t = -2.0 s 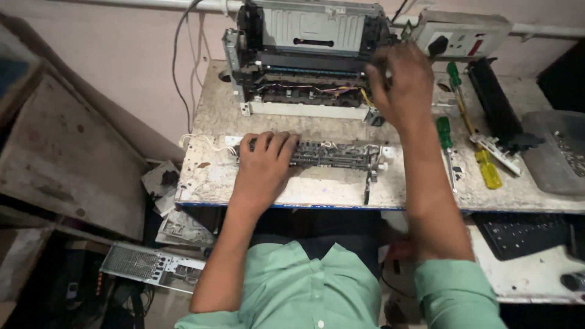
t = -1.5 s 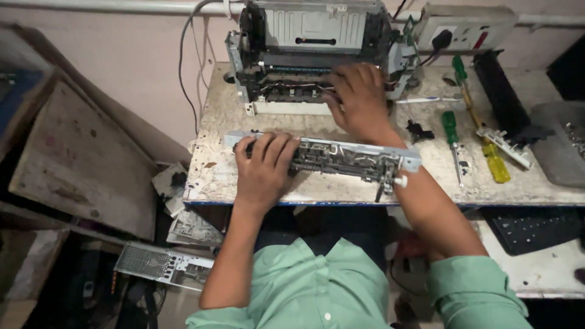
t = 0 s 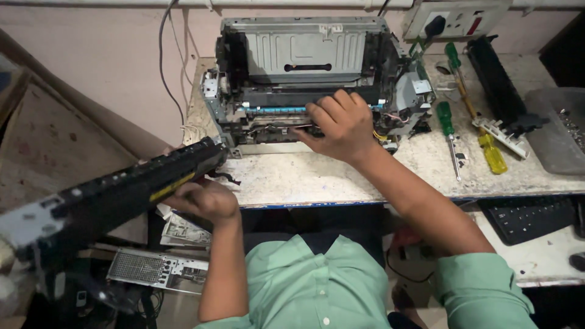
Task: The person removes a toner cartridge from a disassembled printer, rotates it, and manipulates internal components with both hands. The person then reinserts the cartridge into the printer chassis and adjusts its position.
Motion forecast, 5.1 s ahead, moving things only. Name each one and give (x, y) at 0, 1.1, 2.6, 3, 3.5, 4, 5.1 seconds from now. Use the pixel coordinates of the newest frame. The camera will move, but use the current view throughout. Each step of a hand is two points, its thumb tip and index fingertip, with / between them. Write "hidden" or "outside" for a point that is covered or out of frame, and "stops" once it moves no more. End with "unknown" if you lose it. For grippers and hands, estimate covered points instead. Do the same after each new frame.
long black and metal fuser unit (cartridge): (128, 194) (215, 171) (390, 49) (386, 67) (377, 102) (387, 97) (343, 93)
left hand: (176, 185)/(133, 169) (255, 182)/(257, 133) (251, 142)/(249, 137) (262, 159)/(254, 159) (274, 170)/(240, 148) (269, 161)/(261, 141) (260, 151)/(219, 124)
right hand: (295, 128)/(311, 108) (284, 177)/(290, 134) (388, 66)/(379, 42) (354, 98)/(375, 57) (319, 137)/(365, 88) (327, 131)/(374, 94) (363, 110)/(333, 78)

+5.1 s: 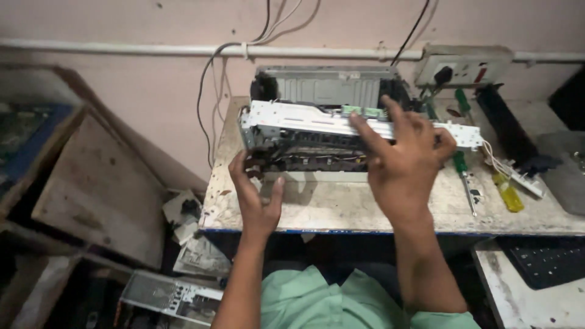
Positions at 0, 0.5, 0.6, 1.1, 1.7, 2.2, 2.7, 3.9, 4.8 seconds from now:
long black and metal fuser unit (cartridge): (358, 128) (361, 111) (363, 100) (342, 119) (331, 138) (328, 143) (328, 143) (333, 139) (332, 139)
left hand: (280, 179)/(244, 153) (282, 179)/(256, 154) (282, 180)/(257, 155) (276, 181)/(255, 155) (279, 185)/(254, 152) (270, 180)/(251, 161) (276, 182)/(268, 166) (290, 185)/(272, 161) (288, 184)/(268, 161)
right hand: (377, 144)/(349, 114) (378, 118)/(362, 98) (386, 116)/(363, 89) (370, 123)/(333, 105) (346, 148)/(327, 132) (338, 158)/(324, 149) (344, 165)/(331, 155) (373, 163)/(413, 121) (392, 168)/(406, 121)

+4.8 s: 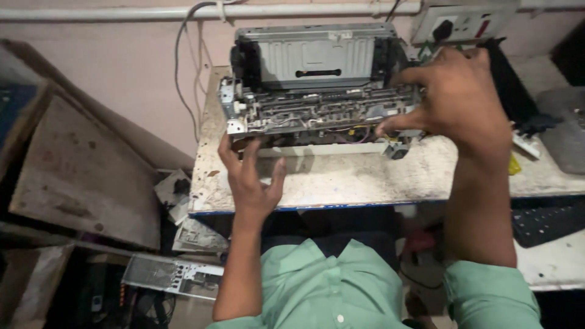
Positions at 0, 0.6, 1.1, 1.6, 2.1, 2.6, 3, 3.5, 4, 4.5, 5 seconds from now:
long black and metal fuser unit (cartridge): (324, 110) (326, 110) (329, 102) (330, 102) (339, 100) (346, 96) (347, 93) (332, 96) (329, 95) (317, 101) (311, 100)
left hand: (282, 159)/(258, 137) (284, 166)/(257, 137) (292, 156)/(239, 124) (288, 159)/(241, 120) (289, 156)/(244, 116) (271, 152)/(216, 126) (274, 153)/(230, 122) (284, 148)/(244, 115) (264, 154)/(218, 130) (336, 141)/(339, 111) (358, 111)/(360, 68)
right hand: (389, 137)/(402, 85) (378, 133)/(397, 79) (380, 125)/(416, 68) (298, 88)/(296, 69) (253, 80)/(252, 63) (260, 78)/(261, 70) (258, 71)/(264, 64) (283, 106)/(303, 92) (324, 111)/(339, 71) (458, 108)/(473, 95) (397, 128)/(420, 104)

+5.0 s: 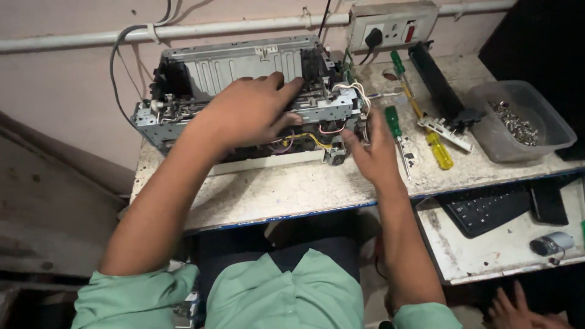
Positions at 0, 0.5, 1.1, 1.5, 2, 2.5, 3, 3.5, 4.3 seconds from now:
long black and metal fuser unit (cartridge): (251, 114) (252, 111) (251, 110) (256, 110) (278, 109) stops
left hand: (298, 121)/(296, 79) (296, 122)/(296, 80) (305, 122)/(299, 81) (305, 123)/(299, 83) (279, 105)/(257, 82) (168, 128)/(166, 113) (190, 133)/(165, 112) (187, 138)/(169, 104) (195, 140)/(171, 104)
right hand: (345, 133)/(364, 108) (342, 133)/(364, 108) (363, 122)/(378, 96) (375, 85)/(365, 79) (332, 118)/(338, 122) (199, 134)/(194, 95) (210, 136)/(201, 111) (201, 133)/(183, 111) (195, 131)/(186, 115)

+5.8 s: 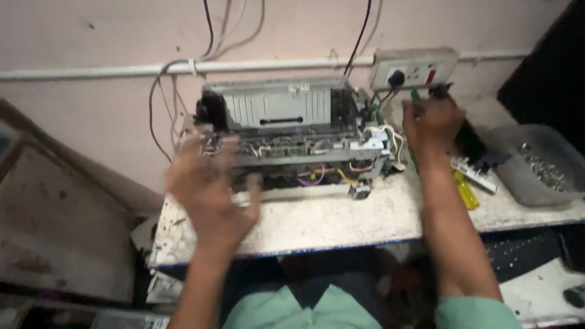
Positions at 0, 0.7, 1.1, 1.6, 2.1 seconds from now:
long black and metal fuser unit (cartridge): (292, 146) (278, 142) (277, 145) (267, 154) (266, 157)
left hand: (253, 177)/(229, 138) (336, 149)/(315, 126) (329, 152)/(312, 127) (325, 177)/(309, 134) (333, 179)/(322, 135)
right hand: (411, 91)/(420, 96) (382, 145)/(398, 128) (362, 159)/(380, 148) (358, 184)/(376, 178) (358, 190)/(377, 173)

